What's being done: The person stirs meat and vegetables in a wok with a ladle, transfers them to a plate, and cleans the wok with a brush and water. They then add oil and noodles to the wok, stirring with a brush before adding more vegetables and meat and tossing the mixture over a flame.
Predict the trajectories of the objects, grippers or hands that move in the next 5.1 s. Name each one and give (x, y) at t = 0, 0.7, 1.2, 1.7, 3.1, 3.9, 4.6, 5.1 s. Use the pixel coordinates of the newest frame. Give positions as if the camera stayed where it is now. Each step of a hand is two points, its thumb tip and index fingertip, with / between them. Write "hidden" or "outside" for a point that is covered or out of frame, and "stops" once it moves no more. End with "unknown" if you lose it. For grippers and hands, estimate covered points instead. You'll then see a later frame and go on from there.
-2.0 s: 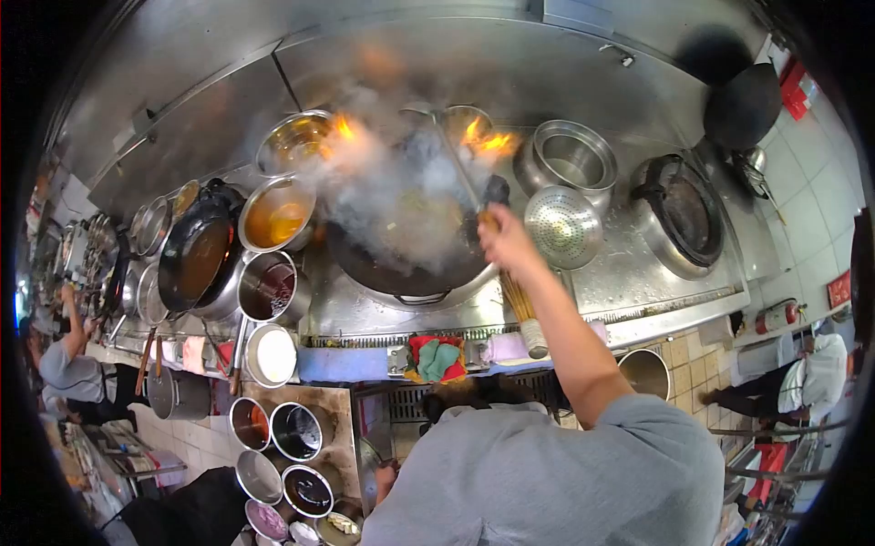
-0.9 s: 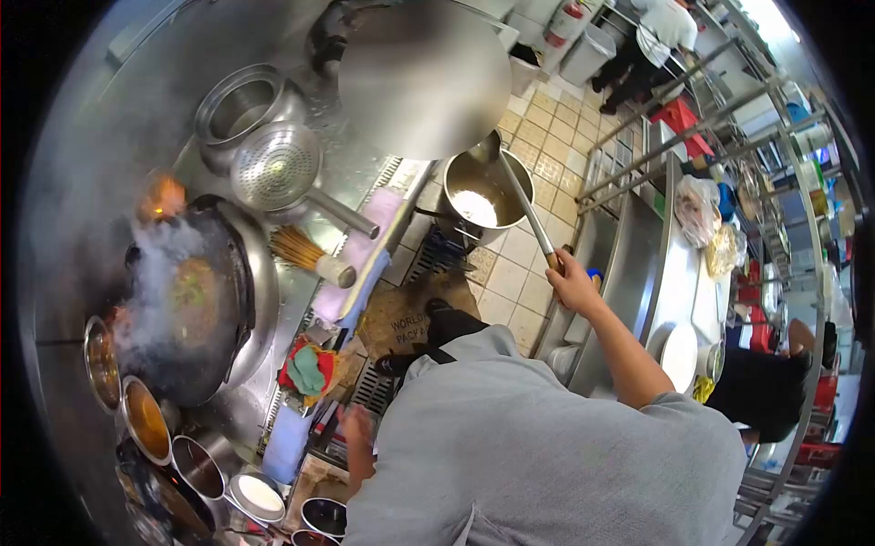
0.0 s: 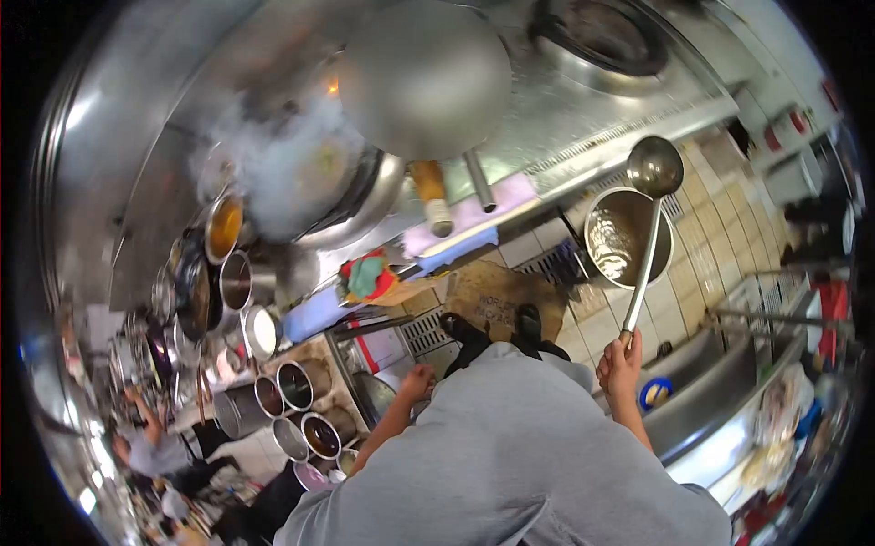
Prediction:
long steel ladle with wooden grip: (648, 246) (335, 168) (315, 156) (288, 176) (266, 342) (254, 234) (302, 182) (299, 212)
green cloth: (364, 276) (364, 276) (364, 276) (364, 276) (364, 276) (364, 276) (327, 258) (308, 245)
left hand: (432, 367)/(431, 361) (297, 235)/(296, 230) (312, 222)/(314, 224) (306, 224)/(311, 223) (242, 360)/(264, 344) (314, 301)/(315, 296) (312, 245)/(331, 241) (290, 229)/(311, 228)
right hand: (615, 334)/(627, 319) (380, 224)/(386, 196) (348, 192)/(355, 171) (333, 224)/(337, 195) (311, 346)/(293, 327) (295, 272)/(298, 248) (349, 222)/(344, 196) (368, 261)/(357, 227)

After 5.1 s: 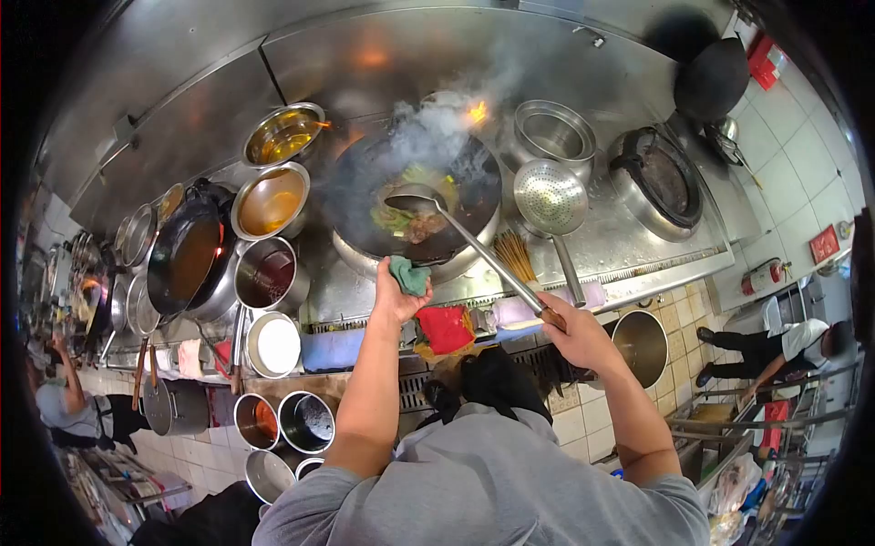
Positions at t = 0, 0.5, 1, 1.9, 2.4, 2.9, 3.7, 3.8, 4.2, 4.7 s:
long steel ladle with wooden grip: (472, 246) (504, 272) (457, 220) (477, 252) (469, 243) (474, 254) (498, 267) (500, 268) (480, 219) (482, 250)
large black wok: (416, 191) (416, 202) (420, 236) (417, 199) (419, 204) (413, 202) (420, 217) (422, 219) (423, 209) (436, 214)
green cloth: (409, 276) (425, 279) (439, 320) (424, 279) (432, 293) (427, 279) (434, 294) (437, 292) (435, 293) (448, 304)
left hand: (395, 250)/(418, 260) (431, 264)/(433, 267) (442, 297)/(445, 302) (429, 268)/(433, 272) (437, 274)/(441, 277) (432, 272)/(436, 273) (438, 270)/(443, 274) (441, 269)/(446, 274) (442, 277)/(446, 282) (455, 292)/(451, 291)
right hand: (546, 324)/(542, 290) (598, 334)/(580, 302) (528, 283)/(519, 257) (555, 299)/(544, 274) (543, 304)/(534, 282) (551, 308)/(540, 280) (581, 319)/(568, 290) (584, 314)/(569, 286) (550, 279)/(544, 250) (525, 279)/(512, 278)

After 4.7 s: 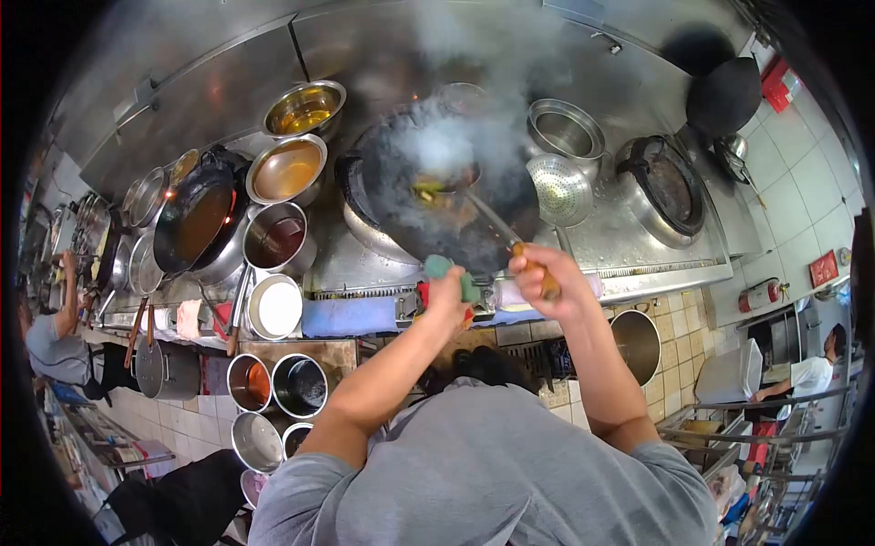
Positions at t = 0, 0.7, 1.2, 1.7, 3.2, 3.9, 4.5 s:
long steel ladle with wooden grip: (489, 218) (503, 230) (472, 226) (472, 284) outside outside outside
large black wok: (446, 194) (437, 184) (425, 195) (439, 199) (637, 473) (628, 449) (622, 460)
green cloth: (451, 277) (422, 289) (403, 291) (416, 292) (595, 440) (593, 416) (592, 424)
left hand: (459, 265)/(455, 264) (433, 283)/(418, 272) (414, 278)/(412, 277) (430, 282)/(430, 282) (602, 447)/(597, 450) (599, 424)/(593, 427) (596, 433)/(589, 434)
right hand: (527, 248)/(515, 248) (561, 251)/(557, 256) (541, 315)/(531, 309) (514, 334)/(501, 329) outside outside outside

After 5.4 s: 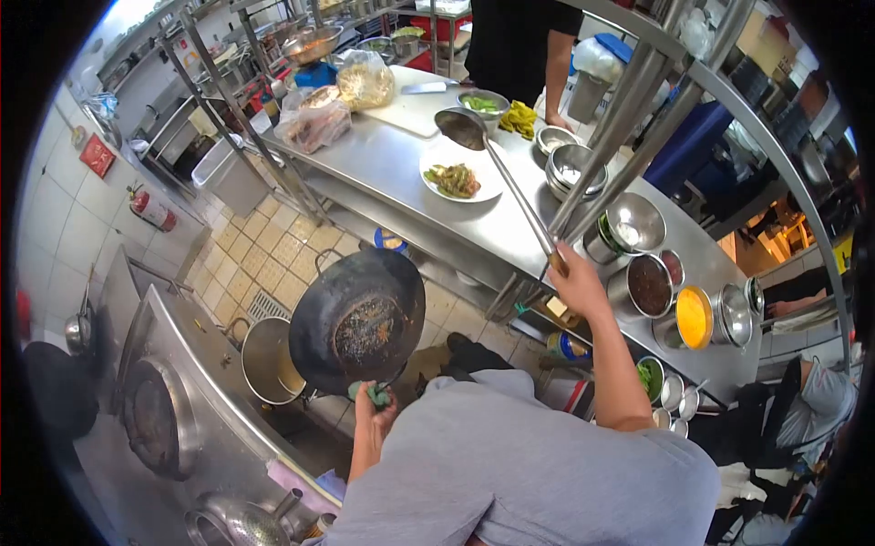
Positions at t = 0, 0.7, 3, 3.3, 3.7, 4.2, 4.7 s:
long steel ladle with wooden grip: (506, 180) (303, 255) hidden hidden (166, 545) outside outside
large black wok: (357, 322) (234, 432) outside outside outside outside outside
green cloth: (370, 394) (335, 488) hidden (501, 505) (457, 530) outside outside
left hand: (373, 376)/(376, 377) (319, 487)/(328, 476) (497, 458)/(499, 460) (483, 505)/(482, 501) (487, 489)/(485, 492) outside outside
right hand: (551, 267)/(556, 238) (372, 249)/(355, 261) outside outside (186, 537)/(185, 535) (222, 541)/(221, 540) outside

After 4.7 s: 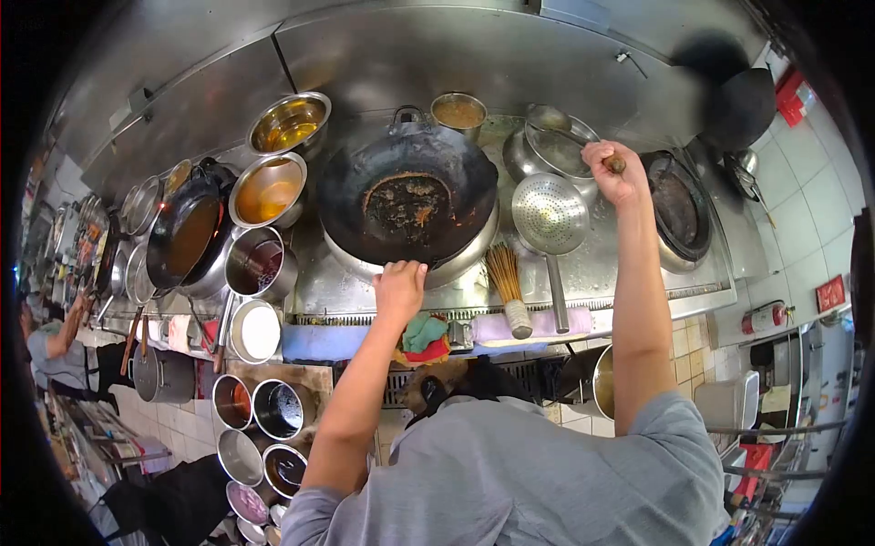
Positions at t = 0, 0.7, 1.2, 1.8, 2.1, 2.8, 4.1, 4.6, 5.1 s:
long steel ladle with wooden grip: (571, 139) (503, 262) (434, 226) (587, 166) (588, 166) (547, 224) (391, 176) (335, 249) (346, 192)
bamboo wok brush: (509, 289) (509, 289) (509, 289) (509, 289) (509, 289) (509, 289) (519, 282) (418, 188) (423, 181)
left hand: (426, 265)/(417, 261) (425, 262)/(416, 270) (417, 272)/(412, 260) (402, 479)/(402, 481) (407, 381)/(401, 379) (421, 287)/(419, 268) (389, 143)/(378, 147) (316, 250)/(324, 264) (341, 152)/(334, 170)
right hand: (604, 139)/(606, 142) (558, 308)/(547, 303) (472, 255)/(464, 264) (581, 178)/(580, 178) (601, 166)/(607, 169) (617, 249)/(576, 242) (530, 306)/(535, 284) (444, 192)/(442, 175) (455, 190)/(454, 182)

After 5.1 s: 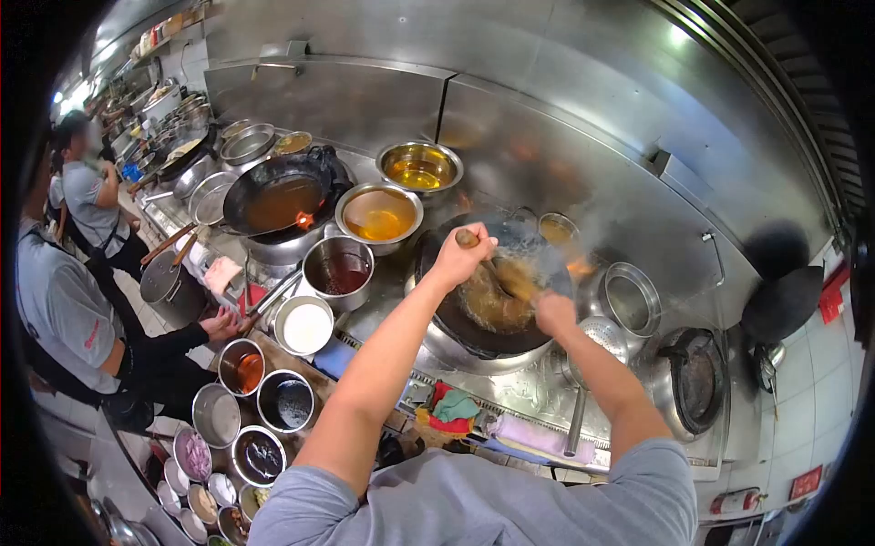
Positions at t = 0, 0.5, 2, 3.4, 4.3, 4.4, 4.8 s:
long steel ladle with wooden grip: (489, 270) (459, 319) (575, 427) (582, 396) (582, 396) (582, 396) hidden
bamboo wok brush: (520, 284) (574, 265) (639, 393) (487, 261) (488, 262) (465, 288) (491, 276)
left hand: (495, 235)/(483, 246) (439, 340)/(437, 357) (567, 485)/(569, 481) (492, 347)/(488, 340) (489, 352)/(484, 351) stops
right hand: (544, 305)/(545, 297) (593, 297)/(595, 274) (629, 441)/(645, 426) (499, 282)/(504, 271) (491, 274)/(500, 265) (479, 311)/(485, 296) (505, 288)/(509, 280)

